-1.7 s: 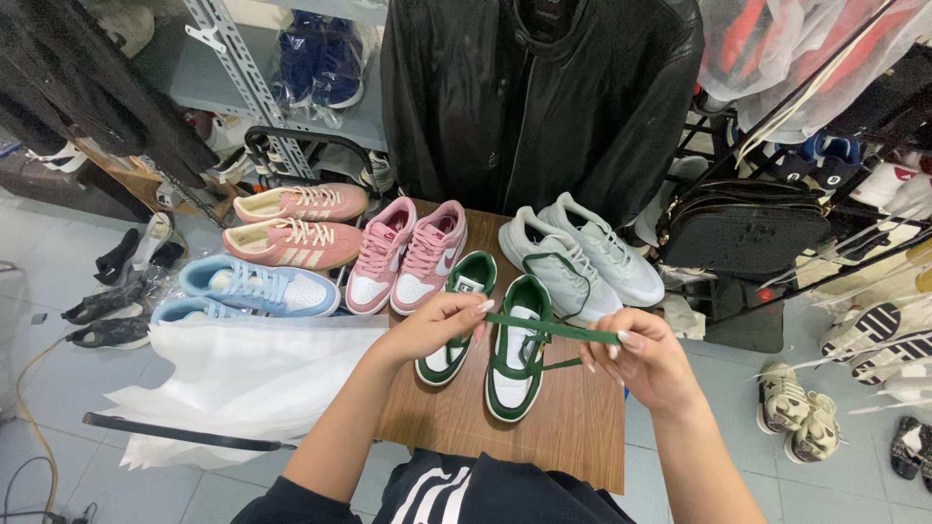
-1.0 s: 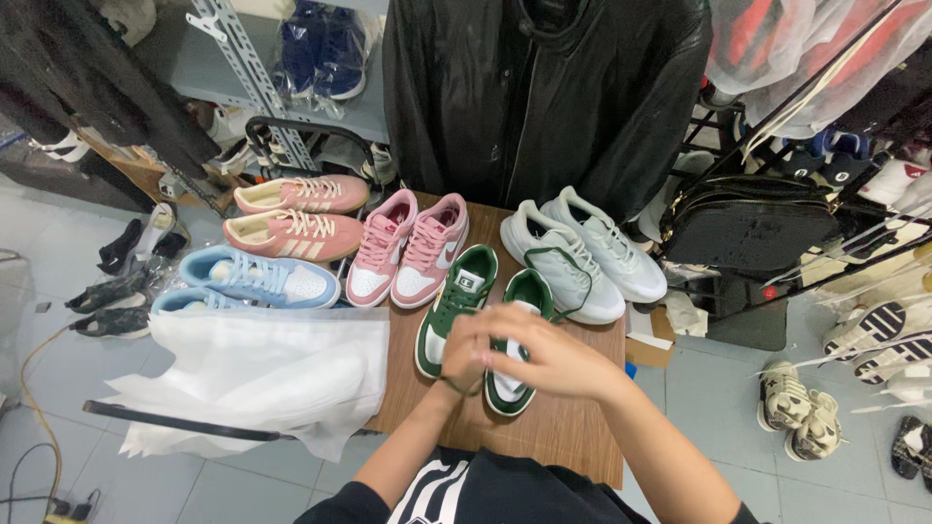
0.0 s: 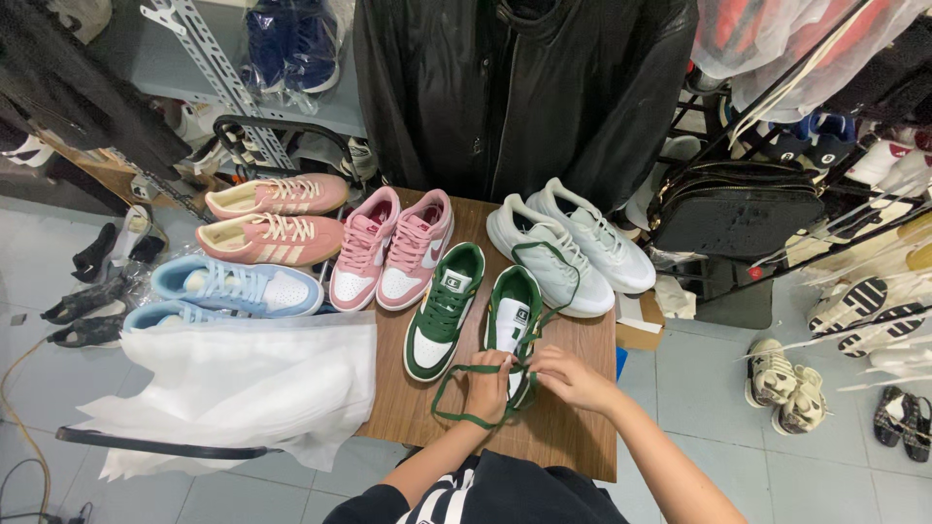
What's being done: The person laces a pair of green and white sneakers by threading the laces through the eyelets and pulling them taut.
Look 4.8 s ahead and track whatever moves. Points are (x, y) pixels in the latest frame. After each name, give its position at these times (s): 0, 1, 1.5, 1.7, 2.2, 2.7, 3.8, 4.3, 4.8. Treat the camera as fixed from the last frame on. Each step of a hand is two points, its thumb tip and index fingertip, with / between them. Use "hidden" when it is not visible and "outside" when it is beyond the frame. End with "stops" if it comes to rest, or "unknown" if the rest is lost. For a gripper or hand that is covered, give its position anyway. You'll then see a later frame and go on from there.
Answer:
green shoelace: (515, 364) (486, 359) (481, 353) stops
left hand: (506, 360)/(512, 362) (464, 341)/(462, 358) (479, 368)/(477, 374) (478, 364)/(471, 373) (480, 362)/(473, 369) (482, 362)/(477, 369) (476, 357)/(480, 372) (481, 355)/(476, 374) (485, 361)/(480, 331)
right hand: (538, 378)/(532, 373) (497, 371)/(498, 366) (495, 363)/(487, 350) (501, 344)/(495, 324) (495, 341)/(494, 335) (493, 348)/(497, 341) (499, 353)/(497, 348) (500, 356)/(495, 349) (495, 350)/(499, 334)

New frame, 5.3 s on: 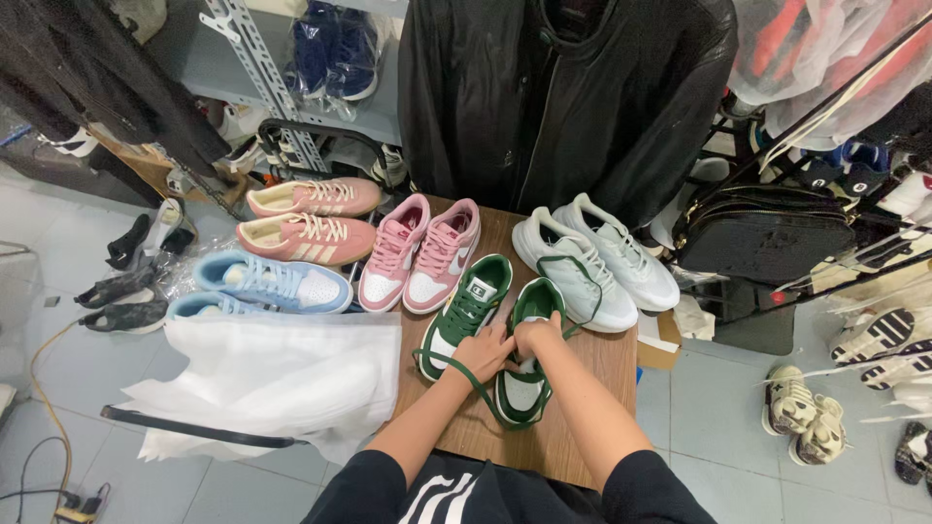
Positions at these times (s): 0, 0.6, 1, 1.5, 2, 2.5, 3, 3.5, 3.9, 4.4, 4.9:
green shoelace: (517, 358) (519, 362) (533, 353) (524, 356) (523, 355) (542, 318) (536, 305) (520, 296) (513, 310) (513, 317) (518, 322)
left hand: (516, 369)/(509, 339) (513, 372)/(509, 344) (513, 382)/(509, 347) (514, 377)/(509, 341) (519, 389)/(508, 344) (520, 392)/(509, 345) (513, 428)/(529, 413) (520, 258)/(518, 244) (498, 267)/(506, 270) (501, 263)/(513, 276) (517, 282)/(528, 291)
right hand: (523, 359)/(525, 345) (523, 346)/(528, 337) (578, 276)/(575, 274) (528, 362)/(532, 354) (528, 353)/(529, 346) (607, 236)/(610, 234) (575, 241)/(574, 234) (533, 255)/(536, 232) (570, 283)/(578, 273) (577, 276)/(585, 272) (576, 294)/(586, 286)

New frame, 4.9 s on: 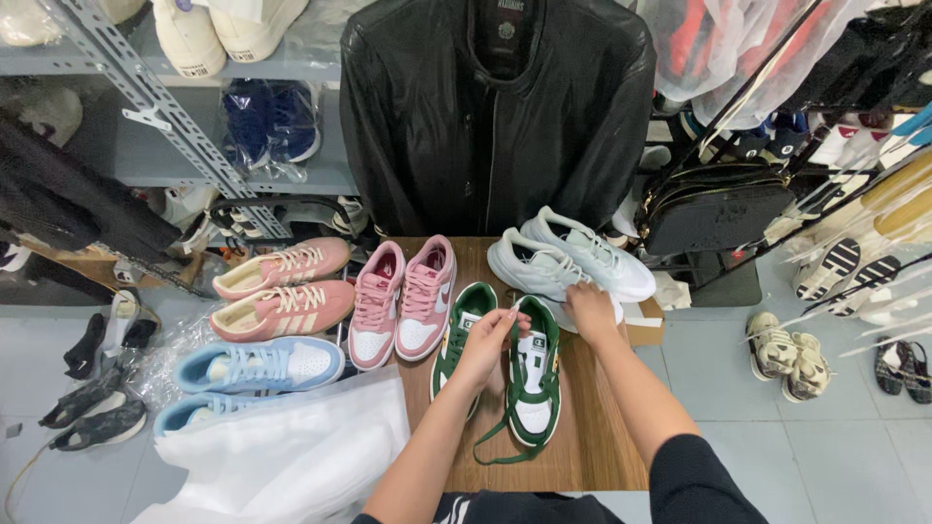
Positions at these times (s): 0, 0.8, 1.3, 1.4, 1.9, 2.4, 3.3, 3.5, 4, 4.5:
green shoelace: (517, 349) (542, 371) (546, 383) (542, 380) (525, 373) (524, 385) (538, 385) (539, 392) (530, 391) (523, 385)
left hand: (510, 314)/(521, 320) (538, 314)/(544, 322) (552, 371)/(553, 377) (542, 364)/(546, 368) (516, 342)/(526, 344) (532, 355)/(534, 342) (537, 365)/(544, 363) (540, 370)/(547, 367) (530, 320)/(531, 313) (545, 303)/(546, 300)
right hand: (563, 307)/(571, 297) (559, 409)/(558, 397) (565, 317)/(551, 322) (567, 306)/(559, 313) (531, 391)/(528, 396) (556, 373)/(542, 359) (561, 358)/(553, 353) (559, 356)/(553, 352) (573, 397)/(576, 388) (534, 438)/(550, 433)

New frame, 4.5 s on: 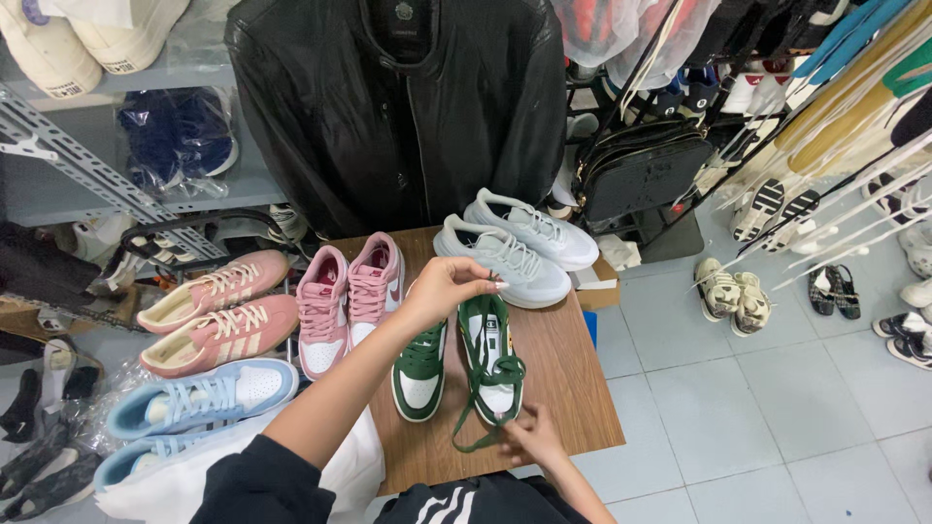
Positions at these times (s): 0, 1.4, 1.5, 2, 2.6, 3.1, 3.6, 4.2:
green shoelace: (486, 370) (475, 253) (474, 241) (473, 354) (476, 376) (475, 374) (481, 380) (491, 376)
green and white sneaker: (492, 358) (486, 365) (485, 365) (479, 366) (479, 371) (476, 369) (481, 372) (485, 372)
right hand: (508, 419)/(524, 410) (498, 413)/(526, 387) (500, 402)/(510, 381) (496, 396)/(495, 389) (499, 411)/(501, 397) (492, 402)/(494, 399) (494, 407)/(495, 396) (511, 396)/(517, 400)

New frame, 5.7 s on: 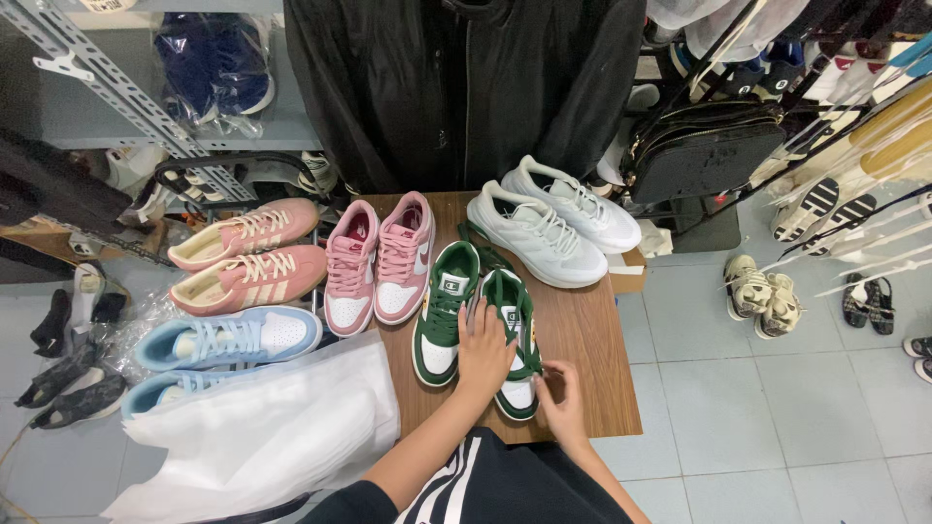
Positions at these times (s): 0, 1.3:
green shoelace: (524, 349) (517, 330)
left hand: (513, 339)/(496, 320) (527, 291)/(520, 302)

